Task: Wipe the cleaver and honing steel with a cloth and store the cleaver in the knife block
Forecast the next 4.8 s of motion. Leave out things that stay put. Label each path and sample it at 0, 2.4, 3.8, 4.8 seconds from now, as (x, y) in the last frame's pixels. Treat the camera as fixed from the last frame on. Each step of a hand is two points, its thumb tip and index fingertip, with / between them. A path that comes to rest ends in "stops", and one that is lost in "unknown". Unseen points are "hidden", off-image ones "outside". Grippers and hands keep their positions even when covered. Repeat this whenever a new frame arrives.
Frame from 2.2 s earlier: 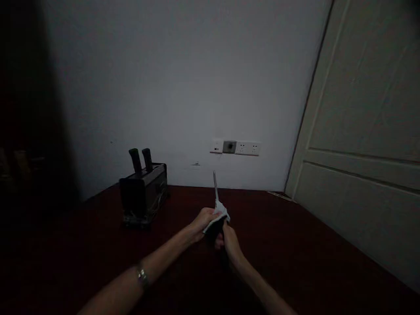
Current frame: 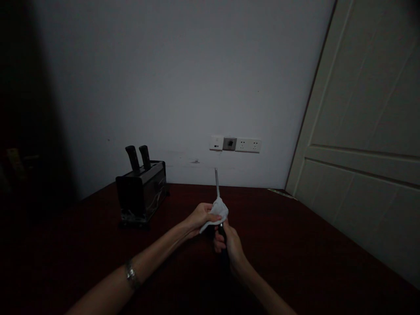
honing steel with black handle: (219, 194) (216, 211) (217, 193) (219, 192)
right hand: (224, 217)/(217, 230) (226, 213)/(213, 228) (222, 217)/(225, 222) (224, 217)/(226, 224)

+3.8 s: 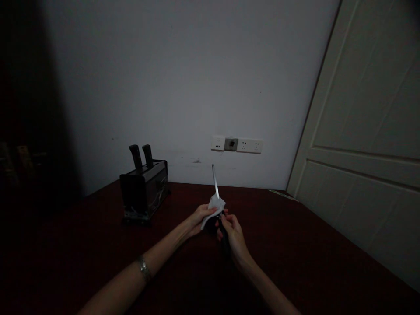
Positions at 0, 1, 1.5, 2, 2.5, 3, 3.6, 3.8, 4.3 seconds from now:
honing steel with black handle: (217, 192) (219, 191) (215, 212) (216, 207) (221, 206) (213, 194) (215, 219) (212, 216) (212, 212)
white and black cloth: (215, 210) (220, 208) (211, 185) (212, 194) (213, 207) (213, 214) (213, 206) (208, 193) (206, 179)
left hand: (218, 208)/(224, 209) (226, 207)/(224, 210) (215, 184)/(214, 186) unknown
right hand: (222, 215)/(225, 221) (223, 216)/(225, 222) (217, 221)/(219, 227) (220, 218)/(222, 224) (224, 215)/(228, 221) (219, 219)/(223, 225) (217, 221)/(220, 230) stops

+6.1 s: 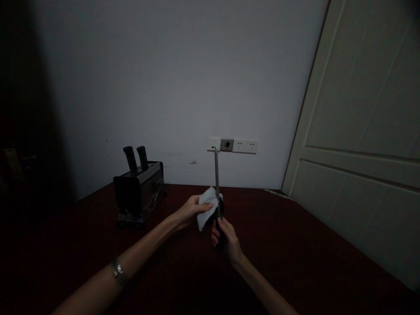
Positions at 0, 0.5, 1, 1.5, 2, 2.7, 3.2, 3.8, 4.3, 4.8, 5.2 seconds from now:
honing steel with black handle: (218, 198) (213, 193) (213, 195) (208, 202) (207, 196) (210, 198) (205, 198) (203, 200) (212, 201) (208, 202) (211, 202)
white and black cloth: (209, 207) (209, 215) (208, 217) (202, 221) (205, 217) (203, 217) (204, 213) (202, 214) (206, 212) stops
left hand: (213, 207)/(214, 205) (215, 219)/(217, 212) (213, 220)/(215, 217) (206, 222)/(211, 217) (210, 221)/(212, 217) (207, 220)/(208, 217) (209, 219)/(215, 208) (204, 220)/(212, 211) (209, 216)/(213, 210) (206, 222)/(212, 214) (207, 217)/(212, 213)
right hand: (218, 219)/(215, 226) (213, 225)/(209, 222) (214, 225)/(211, 216) (211, 230)/(208, 228) (212, 226)/(211, 233) (213, 226)/(214, 228) (213, 222)/(210, 222) (213, 224)/(208, 229) (220, 221)/(212, 236) (219, 223)/(210, 237) (211, 226)/(211, 230)

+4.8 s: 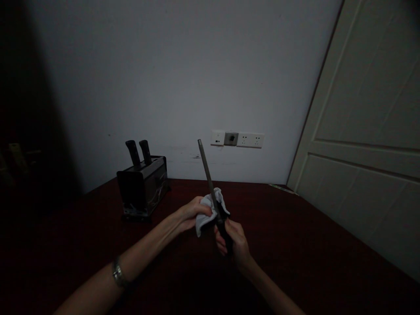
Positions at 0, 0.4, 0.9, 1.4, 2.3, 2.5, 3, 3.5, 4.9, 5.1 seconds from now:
honing steel with black handle: (213, 197) (217, 197) (212, 192) (218, 188) (220, 194) (219, 191) (215, 196) (217, 191) (213, 194) (217, 193)
white and black cloth: (210, 211) (210, 208) (206, 205) (216, 207) (210, 206) (214, 208) (209, 210) (207, 202) (206, 205) (204, 201)
left hand: (211, 217)/(218, 209) (213, 212)/(217, 208) (211, 209)/(214, 204) (220, 211)/(222, 208) (212, 207)/(217, 204) (217, 210)/(220, 208) (212, 212)/(217, 209) (213, 205)/(213, 204) (213, 204)/(214, 205) (209, 198)/(214, 200)
right hand: (225, 218)/(216, 232) (217, 221)/(217, 225) (220, 216)/(220, 220) (228, 213)/(224, 226) (227, 214)/(219, 226) (228, 212)/(221, 224) (225, 216)/(217, 229) (221, 214)/(219, 219) (224, 214)/(213, 226) (225, 213)/(214, 226)

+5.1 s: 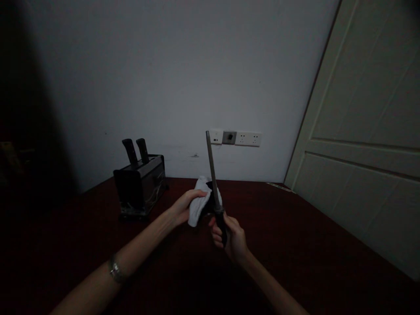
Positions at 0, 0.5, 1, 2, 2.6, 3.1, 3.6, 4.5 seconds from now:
honing steel with black handle: (215, 192) (212, 193) (220, 191) (213, 186) (214, 186) (213, 186) (216, 185) (220, 184)
white and black cloth: (202, 199) (204, 209) (200, 195) (212, 209) (209, 207) (207, 206) (196, 197) (207, 220)
left hand: (207, 197)/(212, 198) (212, 209)/(214, 207) (205, 193)/(207, 190) (220, 204)/(218, 208) (213, 204)/(215, 204) (212, 201)/(212, 203) (201, 193)/(202, 192) (221, 233)/(223, 224)
right hand: (223, 211)/(212, 224) (223, 212)/(213, 227) (225, 211)/(216, 227) (219, 211)/(217, 209) (218, 211)/(215, 216) (218, 211)/(214, 220) (220, 208)/(217, 210) (221, 208)/(215, 210)

